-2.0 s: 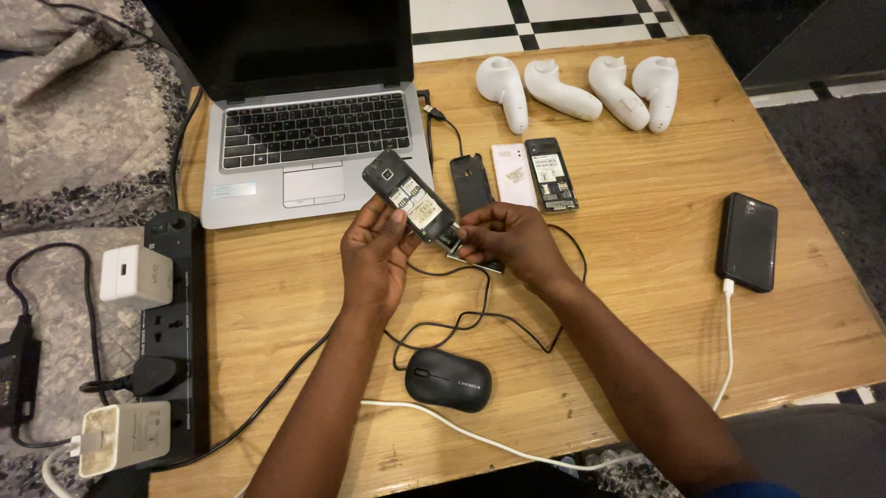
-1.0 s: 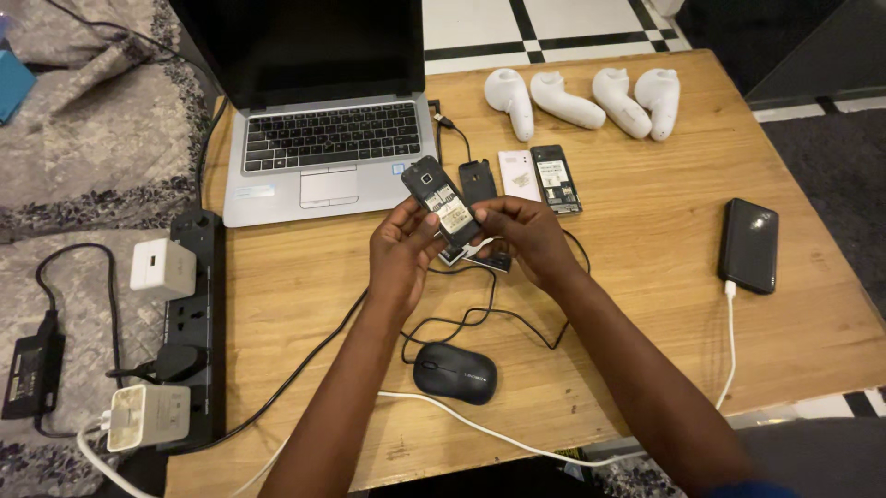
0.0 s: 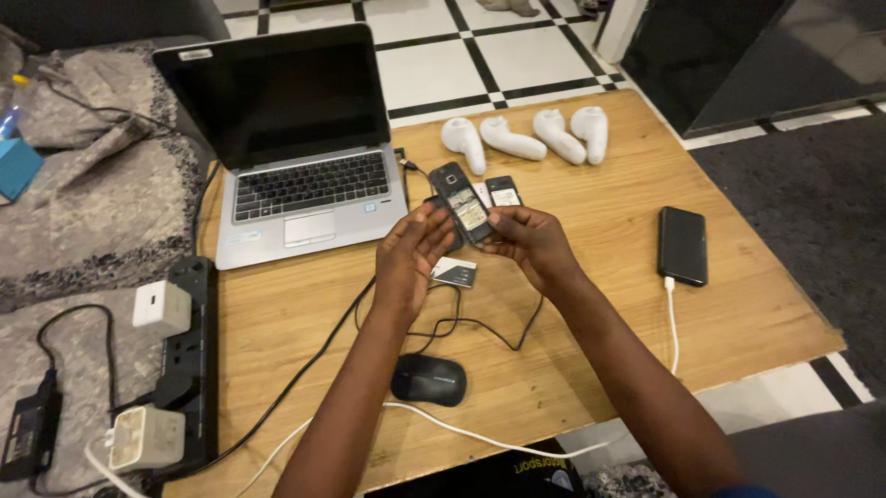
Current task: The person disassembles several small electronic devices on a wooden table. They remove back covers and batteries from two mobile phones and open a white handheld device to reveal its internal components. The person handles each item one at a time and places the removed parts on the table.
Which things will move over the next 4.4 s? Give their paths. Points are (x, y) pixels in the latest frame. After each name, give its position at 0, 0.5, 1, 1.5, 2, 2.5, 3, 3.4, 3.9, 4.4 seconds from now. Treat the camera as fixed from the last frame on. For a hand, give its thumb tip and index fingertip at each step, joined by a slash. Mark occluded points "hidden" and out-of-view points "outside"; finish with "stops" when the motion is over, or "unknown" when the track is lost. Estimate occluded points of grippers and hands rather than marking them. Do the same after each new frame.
small black phone without back cover: (462, 203) (539, 193) (544, 201) (538, 199) stops
left hand: (418, 218)/(430, 205) (444, 196)/(465, 187) (442, 190)/(470, 189) (419, 194)/(451, 187) (365, 211)/(402, 196) (339, 225)/(379, 204) (340, 227)/(380, 208) (342, 227)/(387, 210) stops
right hand: (498, 216)/(486, 215) (570, 211)/(558, 211) (569, 210)/(560, 214) (549, 222)/(550, 213) (547, 222)/(553, 209) (553, 210)/(556, 198) (447, 276)/(449, 250) (449, 285)/(449, 248) (458, 279)/(461, 248) (463, 278)/(473, 255)

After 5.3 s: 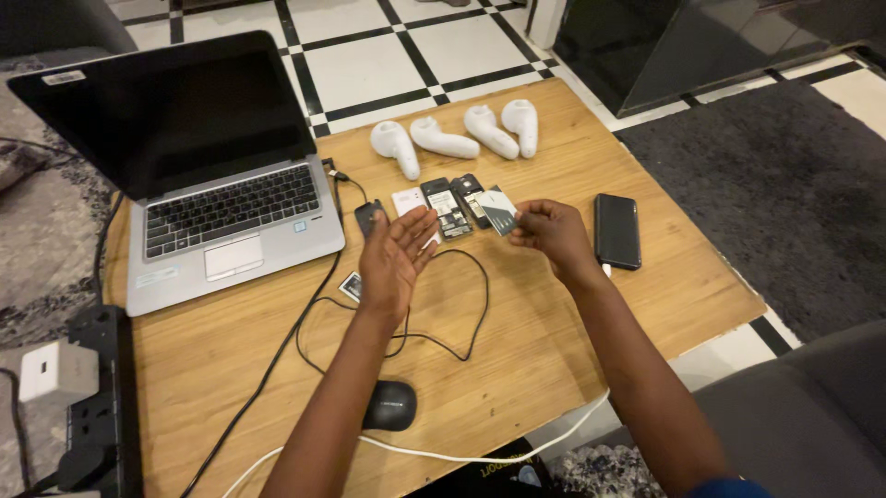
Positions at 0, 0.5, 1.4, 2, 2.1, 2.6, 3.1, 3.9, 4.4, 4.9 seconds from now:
white and dark green phone battery: (497, 212) (511, 242) (504, 242) (504, 242) (504, 242) (504, 242) (504, 242) (504, 242) (512, 242) (516, 243)
small black phone battery with white border: (353, 286) (353, 286) (353, 286) (360, 285) (361, 285) (401, 257) (494, 245) (493, 257) stops
left hand: (375, 214)/(425, 211) (378, 215)/(425, 218) (274, 250)/(335, 229) (265, 255)/(321, 233) (269, 256)/(323, 234) (282, 255)/(328, 233) (333, 240)/(377, 231) (330, 248)/(369, 235) stops
right hand: (519, 213)/(513, 211) (534, 244)/(530, 244) (420, 283)/(422, 272) (355, 304)/(375, 285) (357, 303)/(375, 282) (411, 258)/(410, 261) (505, 247)/(502, 243) (506, 246)/(511, 248) (519, 252)/(523, 236) (512, 262)/(528, 230)

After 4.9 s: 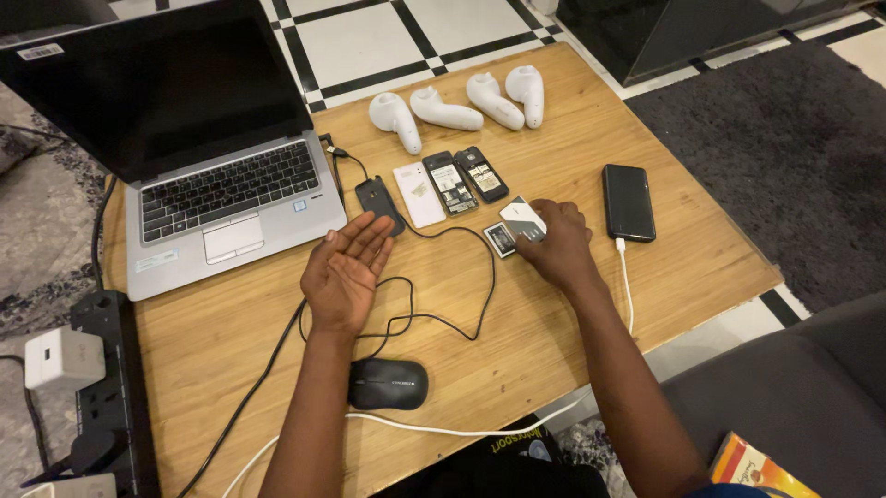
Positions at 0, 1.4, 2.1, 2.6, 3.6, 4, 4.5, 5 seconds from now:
white and dark green phone battery: (523, 220) (477, 236) stops
small black phone battery with white border: (501, 239) (508, 239) (514, 218) (516, 219) stops
white handheld controller: (397, 120) (397, 120) (397, 120) (397, 120) (379, 117) (353, 163) (326, 284) (330, 294)
left hand: (328, 230)/(369, 215) (325, 234)/(363, 218) (322, 229)/(361, 209) (316, 169)/(353, 155) (305, 152)/(342, 140) (292, 205)/(322, 180) (332, 302)/(313, 265) (340, 313)/(322, 273)
right hand: (518, 240)/(534, 207) (506, 255)/(502, 232) (510, 226)/(523, 206) (430, 150)/(430, 145) (388, 141)/(412, 146) (375, 194)/(386, 167) (364, 294)/(357, 261) (386, 291)/(370, 277)

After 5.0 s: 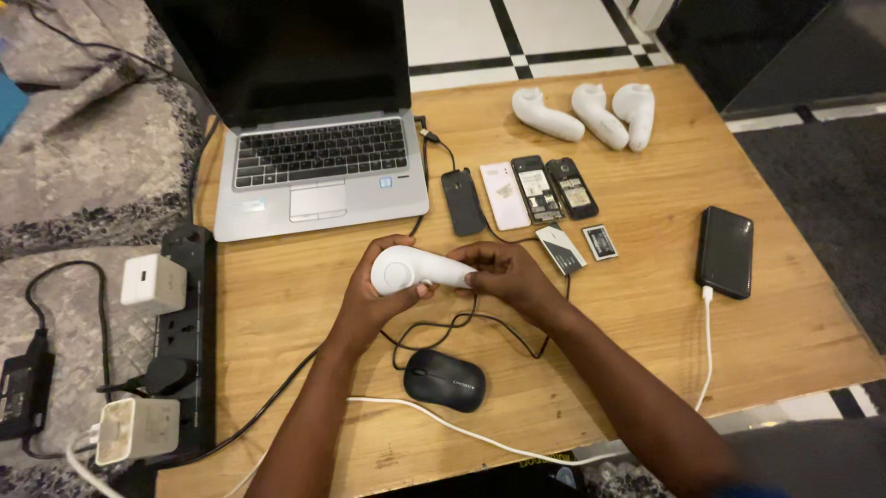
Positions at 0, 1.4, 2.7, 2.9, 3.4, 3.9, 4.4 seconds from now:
left hand: (423, 291)/(411, 246) (411, 259)/(410, 237) (424, 288)/(407, 251) stops

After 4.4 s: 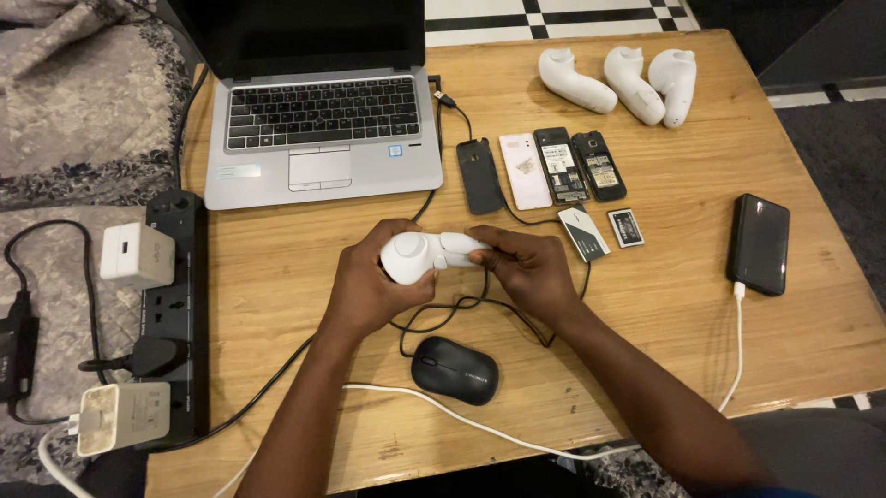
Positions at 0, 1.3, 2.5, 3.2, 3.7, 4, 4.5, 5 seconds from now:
white handheld controller: (428, 255) (427, 258) (483, 253) stops
left hand: (435, 276)/(417, 232) (435, 275)/(416, 233) (441, 271)/(429, 217) (447, 283)/(448, 233) (443, 274)/(443, 230) (446, 277)/(443, 234) (451, 279)/(444, 242) (454, 281)/(445, 244)
right hand: (473, 256)/(472, 231) (492, 230)/(488, 218) (493, 252)/(480, 229) (483, 266)/(482, 217) (466, 272)/(473, 234) (468, 275)/(476, 236) (466, 281)/(500, 266) (470, 281)/(501, 289)

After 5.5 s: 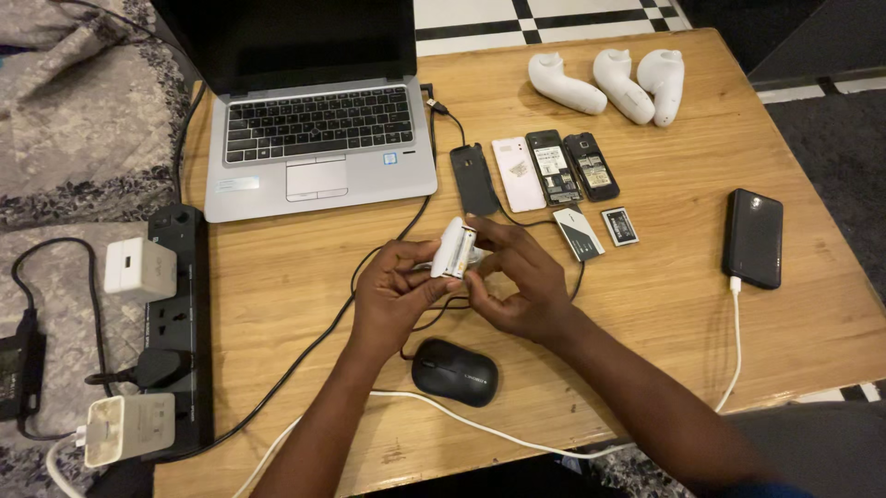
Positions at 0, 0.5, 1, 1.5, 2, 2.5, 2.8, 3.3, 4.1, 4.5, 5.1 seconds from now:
right hand: (469, 277)/(483, 272) (460, 278)/(468, 265) (463, 272)/(480, 274) (460, 271)/(479, 271) (456, 271)/(474, 270) (455, 272)/(479, 268) (454, 272)/(482, 272) (451, 268)/(477, 268) (463, 278)/(472, 215) (464, 274)/(470, 221) (464, 275)/(471, 222)

